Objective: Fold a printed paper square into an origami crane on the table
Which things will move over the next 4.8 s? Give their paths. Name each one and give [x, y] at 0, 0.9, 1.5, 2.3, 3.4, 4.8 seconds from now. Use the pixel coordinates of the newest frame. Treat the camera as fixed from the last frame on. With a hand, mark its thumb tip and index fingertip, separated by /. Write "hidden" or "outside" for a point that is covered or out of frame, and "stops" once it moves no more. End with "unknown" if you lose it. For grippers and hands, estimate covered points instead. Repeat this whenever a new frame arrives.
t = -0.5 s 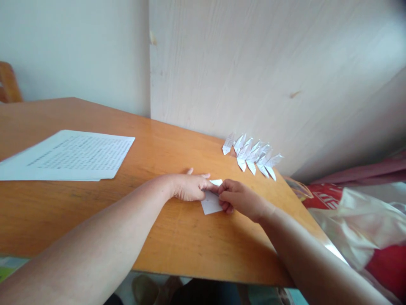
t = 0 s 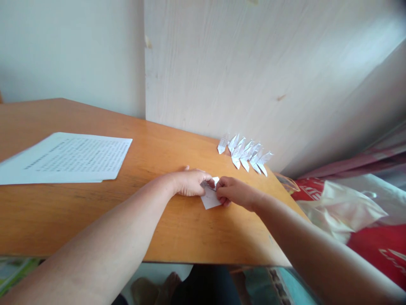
right hand: [218, 198]/[218, 194] [206, 198]/[210, 198] [209, 199]/[213, 197] [219, 199]/[226, 196] [232, 202]/[237, 200] [226, 186]/[214, 176]

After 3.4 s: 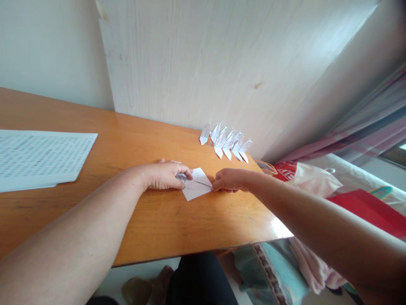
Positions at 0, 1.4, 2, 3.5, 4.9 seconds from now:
left hand: [182, 187]/[190, 181] [183, 187]/[188, 186] [183, 170]/[186, 174] [190, 193]/[191, 185] [186, 189]/[191, 184]
right hand: [214, 191]/[219, 189] [207, 176]/[195, 168] [206, 182]/[200, 181] [201, 192]/[198, 193] [202, 193]/[198, 194]

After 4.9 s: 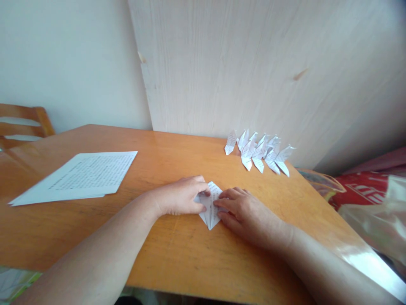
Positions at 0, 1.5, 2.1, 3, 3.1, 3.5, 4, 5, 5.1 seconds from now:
folded printed paper square: [211, 204] [210, 203] [214, 202] [234, 175] [231, 176] [228, 180] [232, 173] [227, 158] [227, 158]
left hand: [204, 208]/[210, 201] [205, 200]/[200, 190] [213, 184]/[208, 176] [238, 171]/[232, 162] [235, 171]/[230, 163] [231, 172]/[227, 165] [229, 175]/[227, 178] [229, 171]/[225, 167] [230, 171]/[226, 168]
right hand: [222, 214]/[218, 214] [222, 196]/[220, 193] [220, 186]/[221, 175] [249, 169]/[245, 173] [243, 172]/[243, 175] [241, 176]/[240, 179] [245, 170]/[245, 174] [237, 177]/[234, 181] [237, 176]/[234, 181]

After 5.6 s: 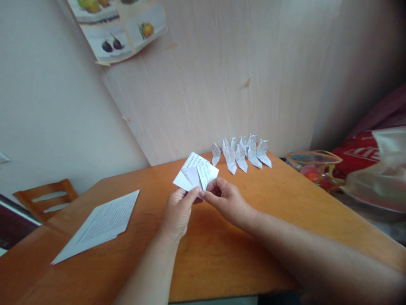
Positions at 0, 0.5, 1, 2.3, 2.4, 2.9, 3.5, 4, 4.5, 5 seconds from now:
folded printed paper square: [195, 174] [196, 175] [196, 175] [201, 177] [202, 178] [202, 177] [202, 176] [208, 187] [209, 194] [212, 204]
left hand: [200, 187]/[202, 183] [200, 187]/[202, 185] [199, 188]/[202, 187] [205, 193]/[207, 186] [206, 192]/[208, 186] [207, 193]/[209, 185] [207, 193]/[208, 184] [206, 201]/[212, 190] [206, 205]/[211, 192] [209, 205]/[211, 197]
right hand: [201, 194]/[209, 195] [207, 193]/[209, 195] [208, 189]/[211, 194] [208, 192]/[211, 196] [207, 193]/[211, 197] [208, 191]/[212, 197] [209, 188]/[213, 194] [222, 185]/[213, 171] [218, 197]/[210, 190] [214, 208]/[214, 207]

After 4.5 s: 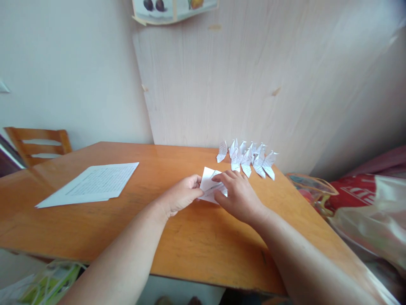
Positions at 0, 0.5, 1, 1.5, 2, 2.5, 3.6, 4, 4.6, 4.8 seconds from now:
folded printed paper square: [212, 186] [212, 195] [218, 195] [217, 192] [217, 192] [217, 192] [219, 193] [219, 193] [218, 212] [216, 216]
left hand: [207, 194]/[214, 184] [211, 195]/[213, 189] [210, 188]/[211, 183] [211, 188]/[212, 180] [209, 185]/[212, 179] [210, 186]/[211, 180] [210, 186]/[213, 184] [210, 186]/[209, 181] stops
right hand: [220, 191]/[214, 182] [213, 199]/[212, 199] [212, 192]/[213, 194] [212, 189]/[212, 191] [212, 189]/[210, 190] [213, 189]/[212, 192] [213, 187]/[213, 191] [213, 188]/[211, 191] [216, 188]/[212, 190] [214, 191]/[214, 193]

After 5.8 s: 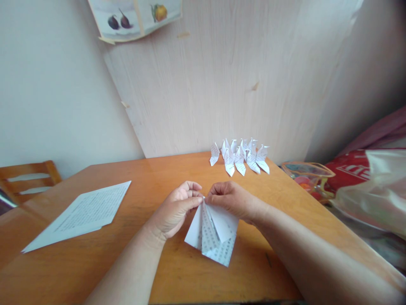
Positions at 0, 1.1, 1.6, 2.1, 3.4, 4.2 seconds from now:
right hand: [208, 203]/[213, 204] [208, 202]/[211, 205] [207, 202]/[212, 206] [207, 204]/[212, 207] [199, 211]/[211, 216] [201, 214]/[210, 219]

